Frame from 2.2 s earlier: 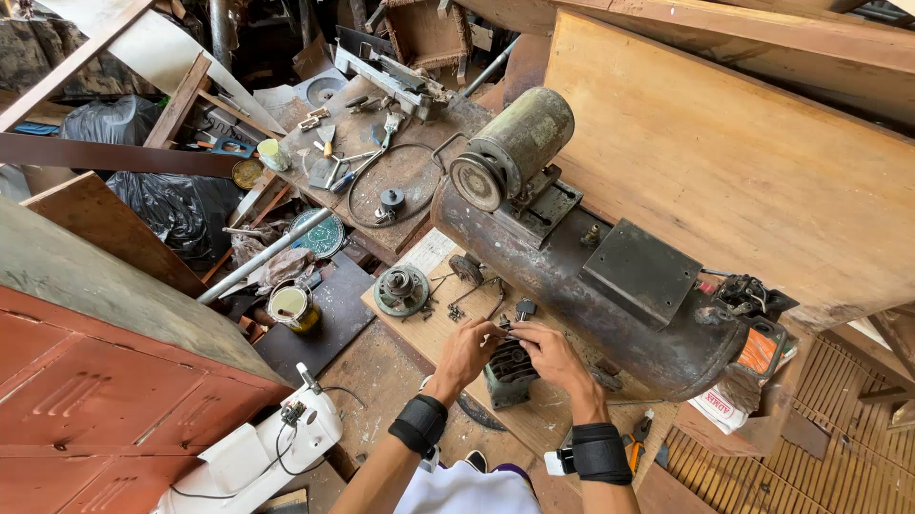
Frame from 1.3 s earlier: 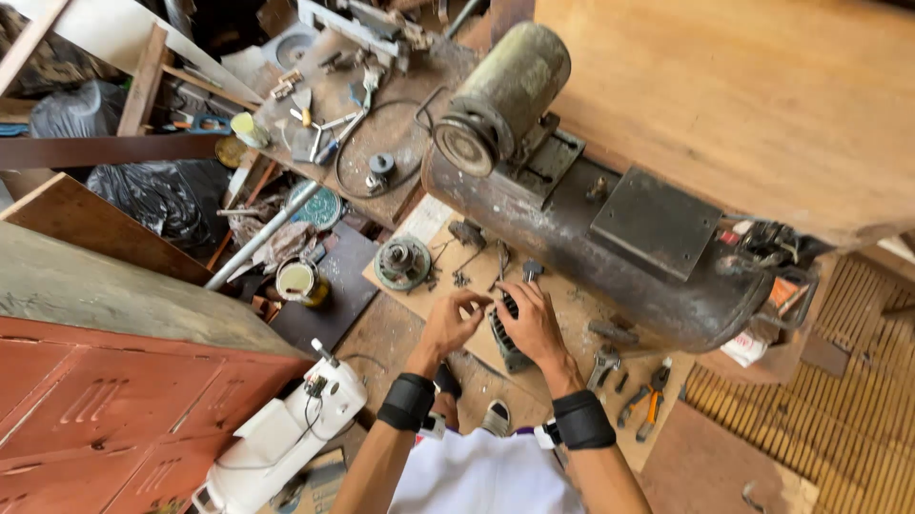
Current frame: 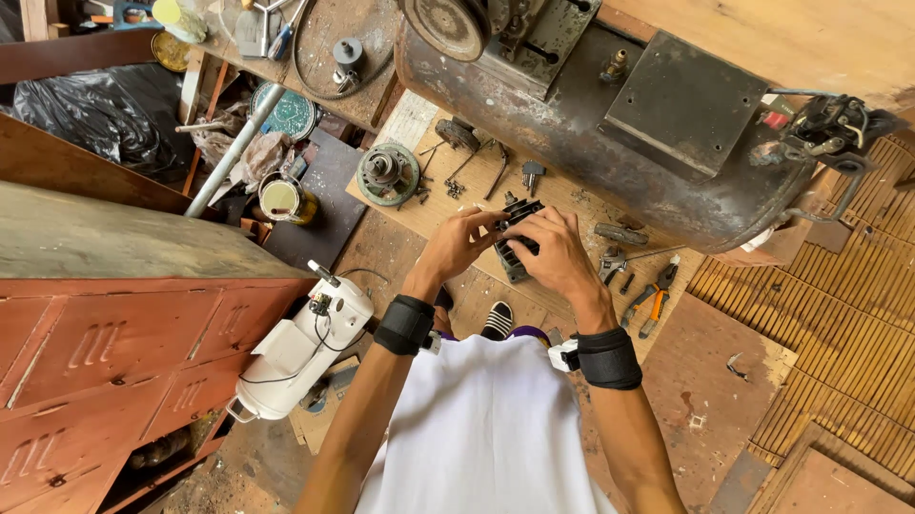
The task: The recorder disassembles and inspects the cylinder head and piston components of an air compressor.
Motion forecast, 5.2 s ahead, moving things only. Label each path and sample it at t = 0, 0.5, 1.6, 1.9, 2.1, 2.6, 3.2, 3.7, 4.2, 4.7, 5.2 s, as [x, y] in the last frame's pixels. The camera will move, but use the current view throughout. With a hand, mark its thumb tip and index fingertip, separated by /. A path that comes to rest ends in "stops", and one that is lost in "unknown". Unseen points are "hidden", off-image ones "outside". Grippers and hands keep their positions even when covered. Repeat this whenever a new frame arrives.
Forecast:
small metal L-shaped wrench: [500, 231] [505, 208] [504, 217] [515, 213] [511, 208] [510, 220] [507, 206] [503, 218] [493, 214] [492, 215] [498, 222]
left hand: [499, 235]/[506, 215] [499, 212]/[499, 202] [503, 225]/[505, 213] [505, 228]/[509, 216] [499, 228]/[505, 216] [504, 232]/[508, 217] [504, 229]/[500, 222] [506, 229]/[505, 219] [506, 229]/[496, 217] [507, 229]/[499, 218] [494, 233]/[501, 220]
right hand: [510, 245]/[508, 236] [516, 220]/[515, 205] [504, 222]/[512, 213] [504, 222]/[504, 212] [497, 225]/[508, 213] [503, 225]/[502, 218] [498, 218]/[511, 203] [505, 220]/[504, 204] [502, 223]/[500, 207] [498, 213]/[513, 191] [499, 231]/[501, 218]

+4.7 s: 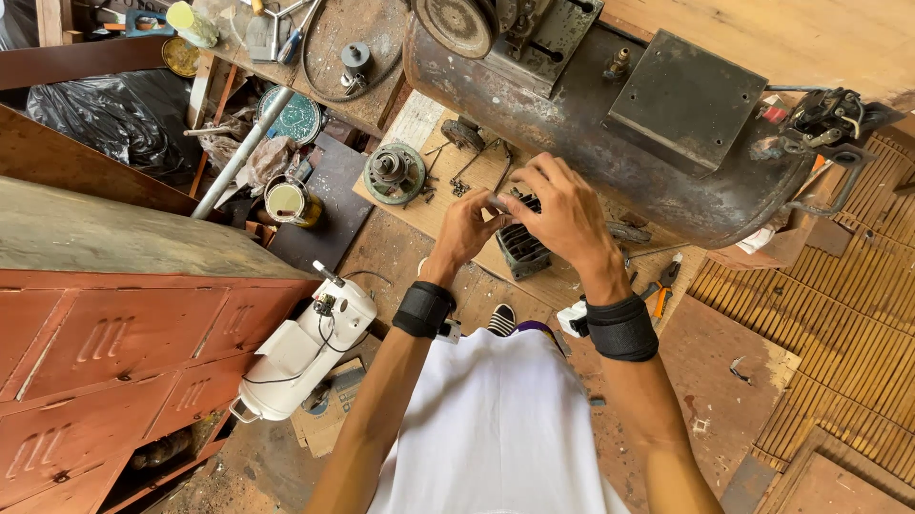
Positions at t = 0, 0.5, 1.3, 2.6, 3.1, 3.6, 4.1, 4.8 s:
small metal L-shaped wrench: [497, 204] [503, 211] [490, 214] [483, 226] [504, 216] [515, 203] [519, 203] [585, 247]
left hand: [512, 219]/[504, 208] [499, 223]/[506, 210] [509, 217]/[502, 204] [491, 227]/[504, 209] [509, 222]/[506, 212] [504, 220]/[508, 211] [507, 218]/[509, 207] [515, 225]/[521, 206]
right hand: [504, 200]/[518, 179] [505, 218]/[506, 206] [502, 216]/[494, 203] [493, 232]/[491, 216] [507, 222]/[508, 209] [529, 207]/[523, 197] [524, 211]/[524, 201] [569, 246]/[579, 236]

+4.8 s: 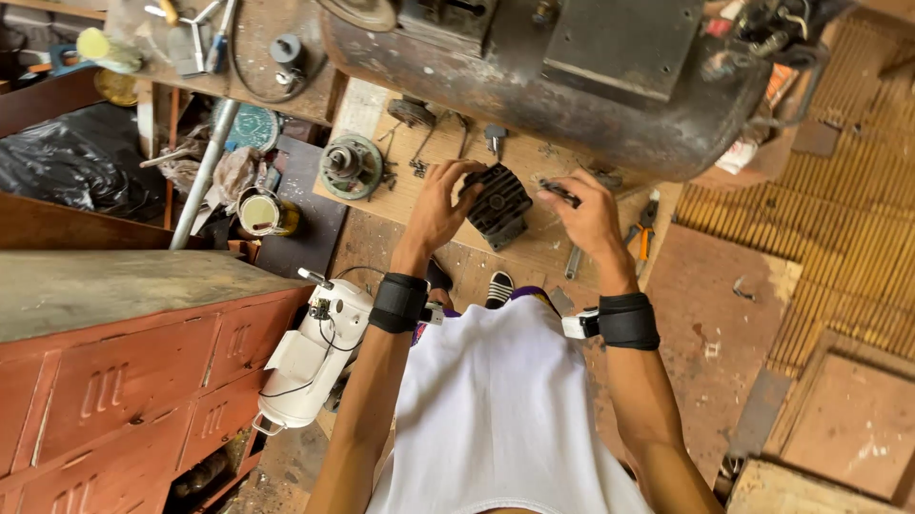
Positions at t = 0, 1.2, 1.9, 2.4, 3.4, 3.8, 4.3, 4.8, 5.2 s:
small metal L-shaped wrench: [558, 191] [619, 219] [535, 151] [506, 146] [505, 150] [504, 146] [504, 142] [496, 130] [516, 140]
finned compressor pump block with cylinder head: [497, 204] [498, 198] [500, 183] [490, 172] [487, 166] [488, 162] [487, 158] [487, 161] [486, 171]
left hand: [478, 188]/[480, 166] [483, 193]/[469, 157] [501, 220]/[505, 140] [517, 195]/[498, 127] [502, 154]/[494, 142] [505, 153]/[495, 143] [503, 155]/[494, 141] [499, 149]/[490, 143] [501, 153]/[491, 148]
right hand: [541, 194]/[550, 181] [607, 216]/[615, 209] [541, 152]/[542, 150] [517, 150]/[522, 149] [505, 151]/[515, 144] [505, 153]/[513, 152] [507, 140]/[516, 140] [501, 113]/[510, 128] [514, 121]/[539, 128]

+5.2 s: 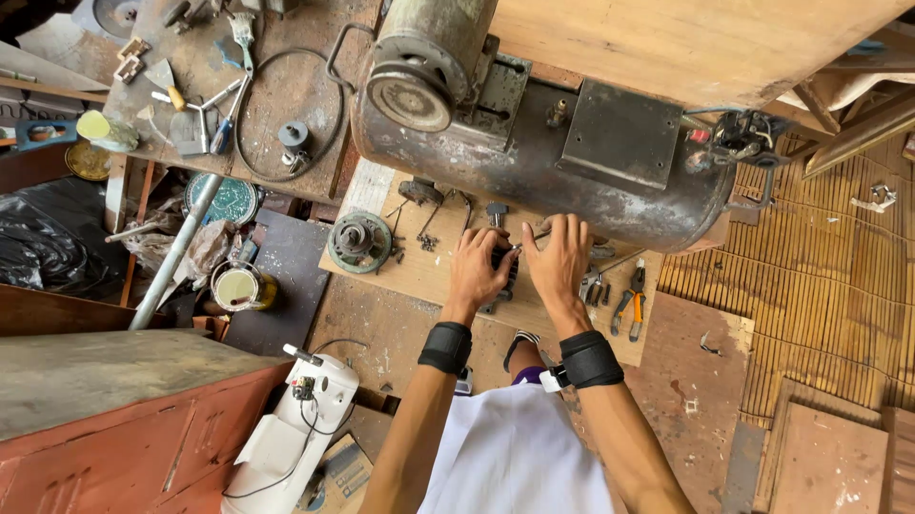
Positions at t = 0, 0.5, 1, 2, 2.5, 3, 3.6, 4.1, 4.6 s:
small metal L-shaped wrench: [526, 241] [506, 210] [490, 222] [508, 271] [522, 256] [520, 239] [489, 237] [491, 234] [511, 269]
left hand: [514, 253]/[504, 248] [494, 242]/[488, 223] [492, 230]/[486, 210] [498, 238]/[500, 227] [505, 247]/[507, 226] [493, 248]/[486, 224] [486, 243]/[468, 219] [486, 246]/[481, 228] [487, 249]/[488, 233]
right hand: [525, 225]/[547, 231] [506, 225]/[514, 225] [501, 233]/[496, 229] [510, 273]/[511, 264] [524, 270]/[526, 249] [529, 237]/[529, 235] [498, 244]/[495, 239] [507, 255]/[492, 247] [527, 264]/[508, 259]

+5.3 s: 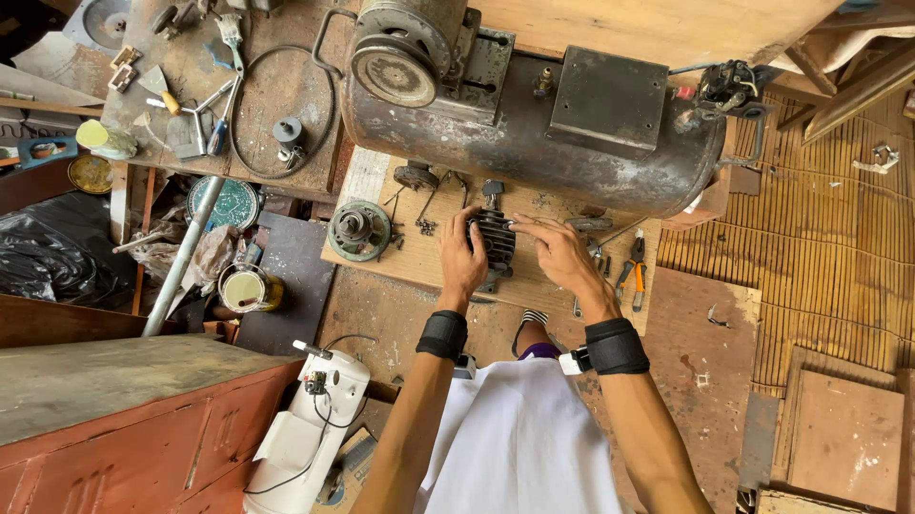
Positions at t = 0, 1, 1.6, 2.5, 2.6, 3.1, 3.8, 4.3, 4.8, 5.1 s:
small metal L-shaped wrench: [516, 223] [466, 204] [482, 220] [517, 220] [520, 217] [483, 205] [474, 221] [484, 229] [503, 237] [513, 213]
finned compressor pump block with cylinder head: [493, 240] [486, 241] [485, 237] [493, 230] [492, 231] [487, 231] [485, 223] stops
left hand: [474, 225]/[476, 208] [468, 224]/[457, 199] [479, 220]/[462, 200] [463, 221]/[474, 216] [462, 222]/[474, 216] [461, 222]/[470, 214] [476, 227]/[467, 213] [484, 239]/[485, 230] stops
right hand: [536, 241]/[513, 227] [500, 224]/[482, 202] [490, 234]/[485, 219] [532, 230]/[524, 217] [533, 221]/[524, 210] [492, 208]/[489, 199] [496, 220]/[484, 214] [501, 226]/[492, 218] [497, 234]/[501, 209] [520, 215]/[519, 211]

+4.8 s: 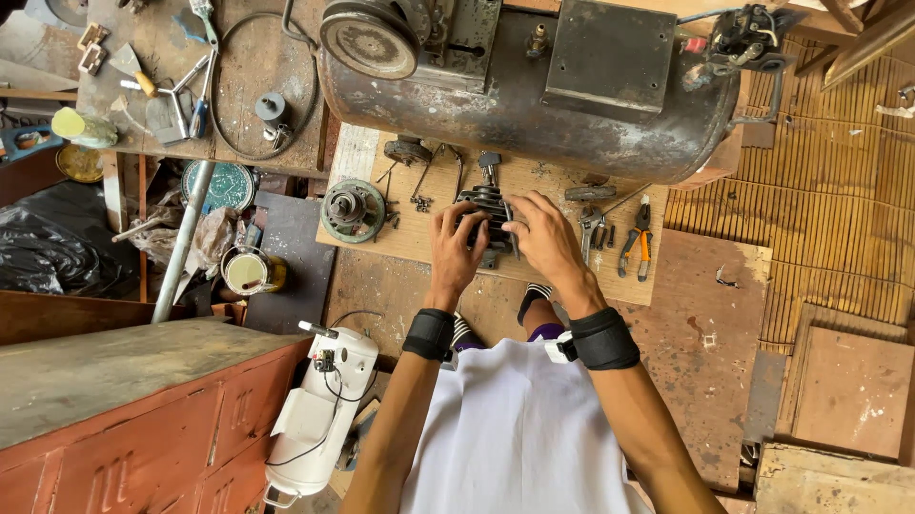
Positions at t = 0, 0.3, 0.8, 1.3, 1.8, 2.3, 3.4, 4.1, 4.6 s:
small metal L-shaped wrench: [510, 227] [520, 197] [502, 157] [468, 193] [478, 227] [518, 227] [494, 172] [483, 223] [520, 204]
left hand: [485, 225]/[484, 213] [485, 226]/[486, 216] [484, 224]/[484, 215] [450, 214]/[446, 195] [472, 239]/[468, 230] [481, 240]/[477, 228] [488, 240]/[486, 223] [461, 230]/[460, 216] [489, 237]/[463, 198]
right hand: [504, 224]/[507, 196] [528, 200]/[526, 195] [502, 184]/[499, 173] [500, 195]/[489, 189] [496, 214]/[497, 204] [513, 222]/[514, 210] [501, 196]/[495, 182] [506, 218]/[493, 209] [522, 212]/[522, 202]

